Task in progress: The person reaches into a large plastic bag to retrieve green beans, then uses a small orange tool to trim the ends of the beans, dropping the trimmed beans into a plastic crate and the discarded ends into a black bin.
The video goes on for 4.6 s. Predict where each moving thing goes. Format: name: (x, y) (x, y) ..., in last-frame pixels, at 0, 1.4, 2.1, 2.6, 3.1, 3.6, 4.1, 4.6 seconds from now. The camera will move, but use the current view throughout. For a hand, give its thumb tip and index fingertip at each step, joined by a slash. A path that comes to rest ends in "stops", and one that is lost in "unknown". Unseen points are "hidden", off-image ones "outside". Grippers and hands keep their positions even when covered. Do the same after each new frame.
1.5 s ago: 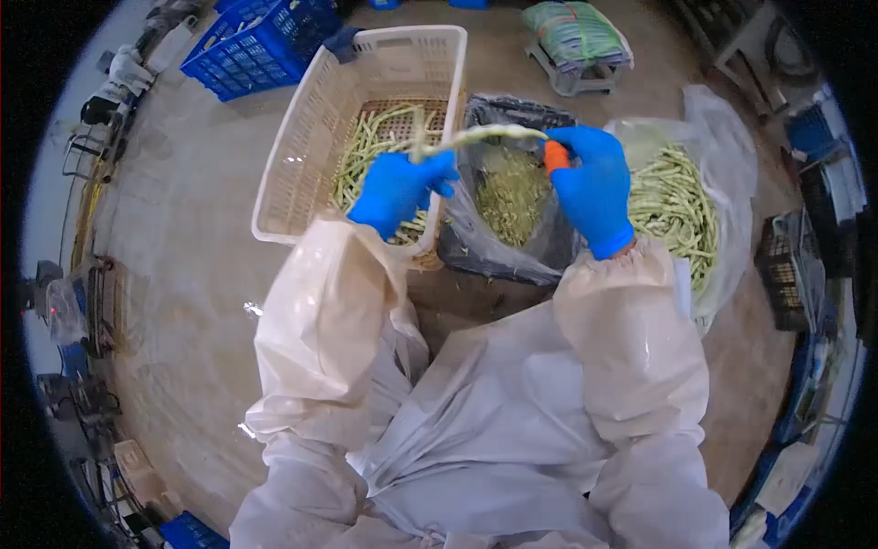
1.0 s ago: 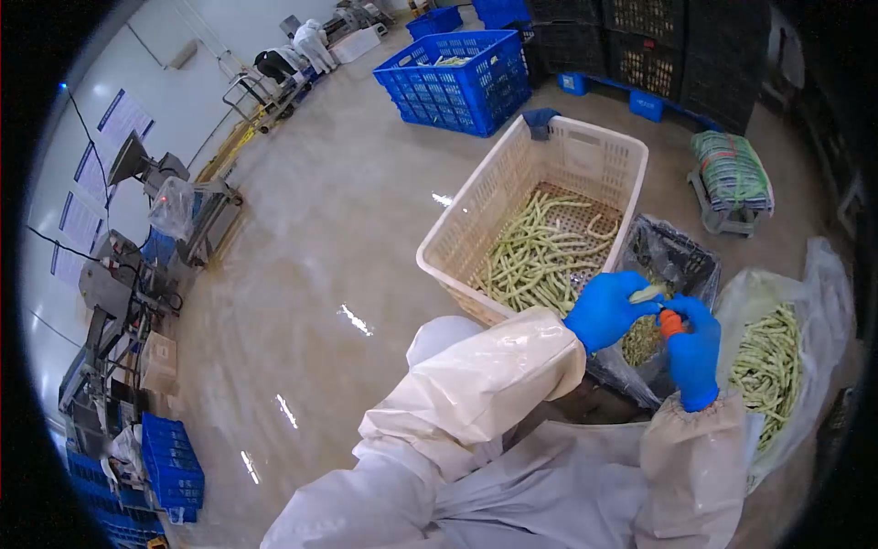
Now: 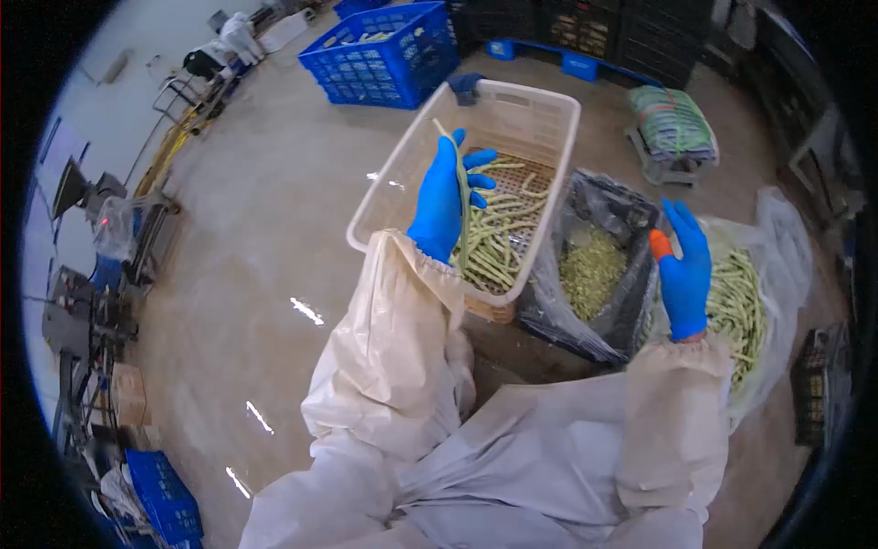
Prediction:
green bean pod: (462, 189) (597, 248) (479, 166) (552, 201) (588, 257) (592, 257) (603, 243) (483, 168)
left hand: (450, 137)/(468, 137) (593, 258)/(592, 242) (420, 141)/(428, 133) (511, 171)/(515, 161) (583, 267)/(584, 252) (582, 263)/(580, 253) (591, 252)/(591, 240) (444, 137)/(456, 130)
right hand: (660, 237)/(669, 205) (615, 259)/(611, 249) (675, 232)/(678, 217) (612, 253)/(607, 245) (602, 272)/(599, 256) (608, 275)/(603, 254) (626, 249)/(613, 244) (622, 260)/(626, 242)

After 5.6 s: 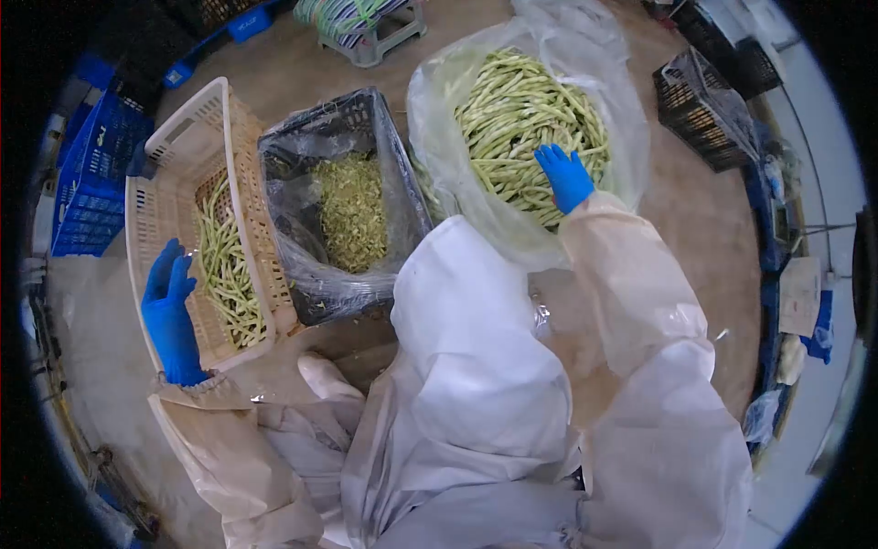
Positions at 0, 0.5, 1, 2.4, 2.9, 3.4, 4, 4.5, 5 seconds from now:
bunch of green beans: hidden hidden hidden (211, 329) (225, 300) (222, 307) (214, 271) (199, 272) (202, 270)
left hand: (179, 266)/(174, 244) (170, 252)/(167, 238) (157, 265)/(155, 243) (210, 341)/(193, 246) (271, 325)/(277, 293) (267, 338)/(268, 312) (241, 305)/(234, 280) (217, 296)/(205, 271) (227, 294)/(225, 278)
right hand: (557, 179)/(539, 155) (547, 183)/(539, 170) (549, 194)/(548, 182) (141, 321)/(157, 304) (182, 223)/(177, 236) (197, 212)/(199, 197) (242, 280)/(229, 265) (263, 232)/(253, 217) (230, 241)/(228, 237)

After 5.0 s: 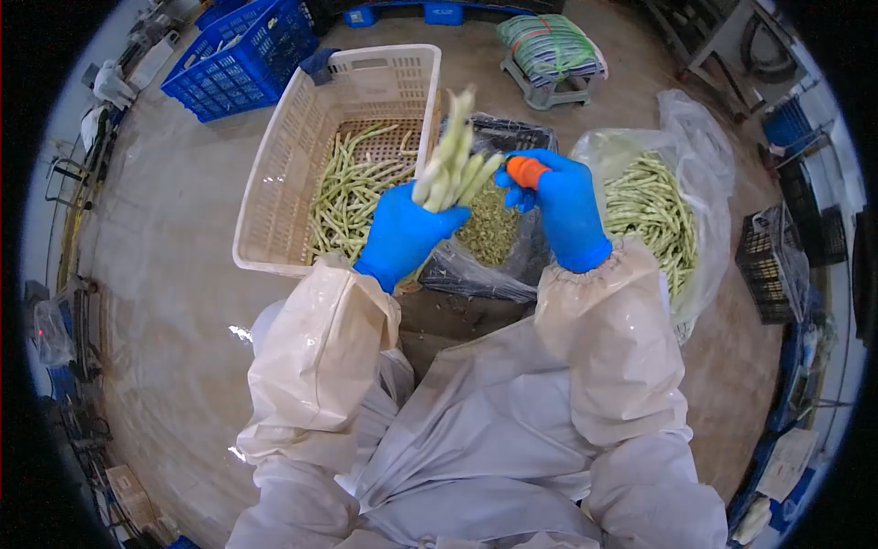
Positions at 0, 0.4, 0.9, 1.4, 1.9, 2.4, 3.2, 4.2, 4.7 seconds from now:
bunch of green beans: (444, 176) (358, 177) (375, 185) (470, 182) (297, 173) (418, 173) (425, 202) (462, 199) (346, 176)
left hand: (462, 206)/(453, 195) (364, 146)/(376, 147) (386, 157)/(401, 157) (469, 216)/(452, 202) (309, 140)/(314, 132) (449, 201)/(448, 189) (462, 216)/(460, 209) (467, 237)/(462, 215) (372, 147)/(374, 141)
right hand: (512, 172)/(500, 169) (505, 181)/(499, 162) (477, 202)/(472, 190) (485, 210)/(473, 191) (520, 171)/(515, 158) (512, 166)/(507, 144) (518, 181)/(509, 179) (509, 197)/(501, 190) (503, 184)/(493, 175)

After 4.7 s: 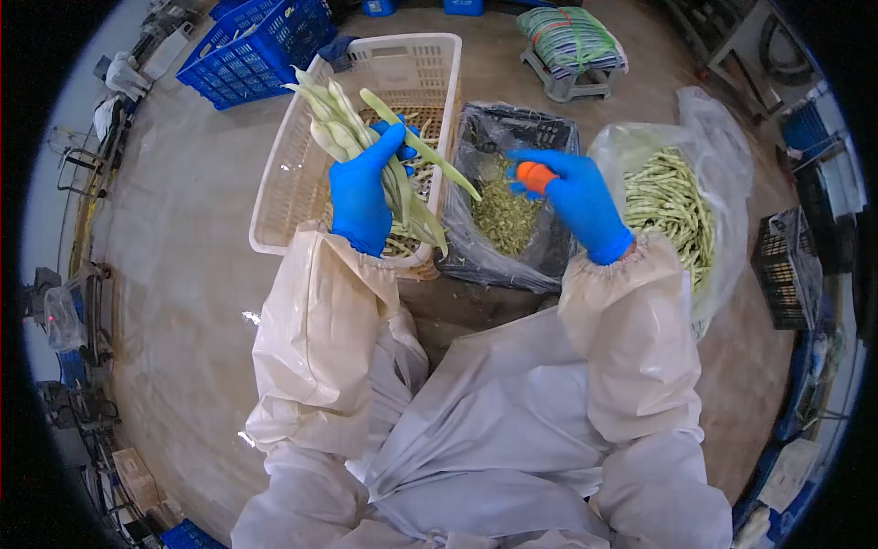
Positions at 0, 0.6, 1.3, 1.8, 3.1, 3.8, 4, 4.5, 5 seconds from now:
bunch of green beans: (368, 158) (427, 199) (447, 157) (435, 159) (378, 164) (460, 184) (439, 172) (435, 172) (422, 162)
left hand: (395, 129)/(397, 124) (428, 151)/(443, 149) (491, 186)/(485, 173) (488, 183)/(487, 168) (410, 154)/(427, 142) (475, 231)/(472, 211) (471, 211)/(461, 194) (470, 210)/(466, 195) (464, 172)/(470, 164)
right hand: (527, 171)/(516, 162) (551, 146)/(530, 140) (510, 176)/(495, 173) (512, 182)/(496, 185) (570, 147)/(577, 129) (545, 169)/(532, 151) (546, 172)/(533, 159) (555, 169)/(542, 158) (504, 198)/(490, 187)

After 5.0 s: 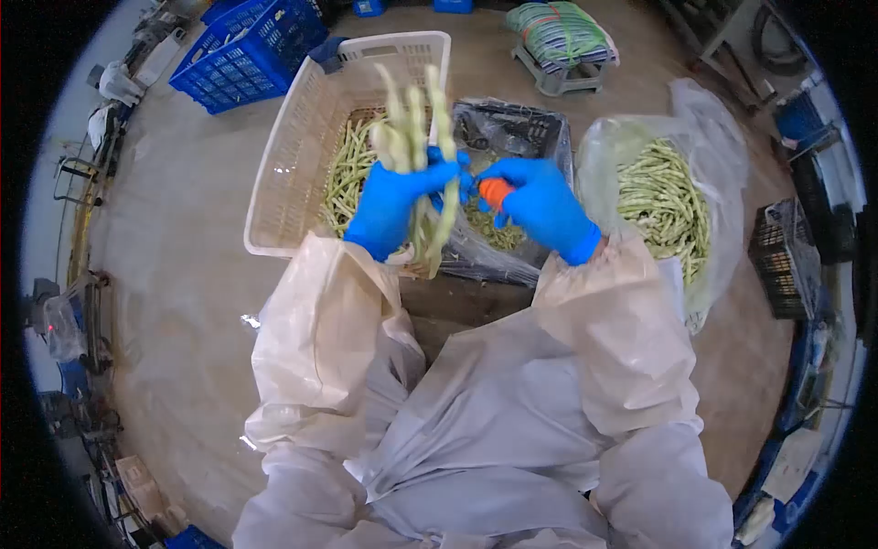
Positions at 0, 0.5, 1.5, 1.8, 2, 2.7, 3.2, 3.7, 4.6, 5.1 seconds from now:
bunch of green beans: (409, 158) (370, 167) (332, 123) (265, 174) (306, 148) (425, 172) (457, 179) (375, 162) (401, 151) (437, 168)
left hand: (451, 166)/(457, 158) (384, 126)/(396, 115) (383, 122)/(387, 117) (261, 130)/(266, 130) (329, 126)/(342, 118) (461, 175)/(478, 192) (463, 198)/(453, 183) (397, 133)/(408, 129) (438, 166)/(434, 167) (464, 183)/(459, 178)
right hand: (492, 191)/(479, 180) (457, 201)/(449, 195) (496, 164)/(486, 158) (554, 133)/(555, 108) (539, 139)/(542, 108) (523, 148)/(507, 149) (521, 180)/(517, 175) (500, 187)/(496, 179) (517, 167)/(516, 158) (488, 186)/(478, 182)

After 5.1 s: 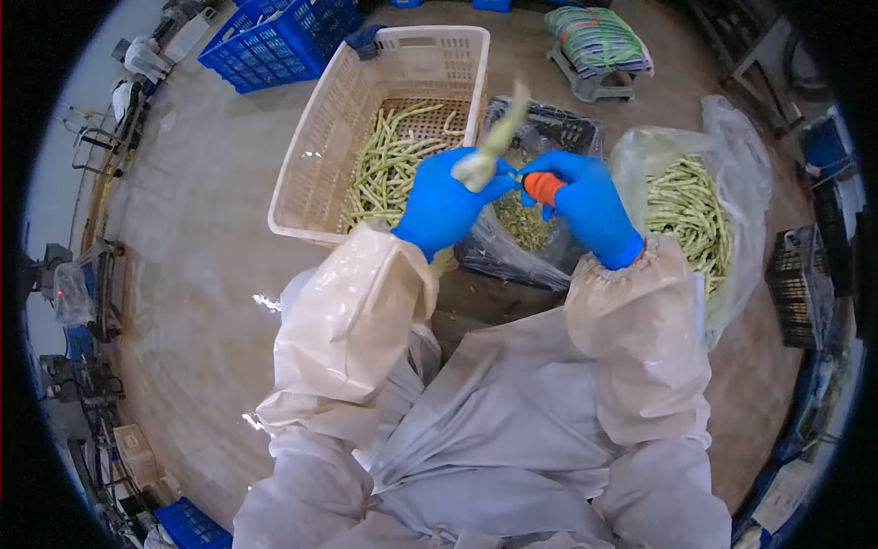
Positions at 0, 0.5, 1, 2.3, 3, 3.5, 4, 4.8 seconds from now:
bunch of green beans: (480, 162) (293, 153) (474, 179) (478, 159) (382, 151) (390, 151) (422, 126) (398, 127)
left hand: (506, 180)/(501, 174) (307, 114)/(300, 104) (513, 199)/(527, 189) (509, 186)/(504, 169) (356, 103)/(370, 84) (372, 102)/(388, 83) (447, 118)/(446, 104) (447, 117)/(452, 115)
right hand: (530, 186)/(520, 181) (607, 148)/(609, 127) (566, 152)/(556, 137) (545, 171)/(539, 168) (508, 207)/(499, 197) (533, 175)/(522, 168) (552, 167)/(551, 158) (551, 162)/(538, 152)

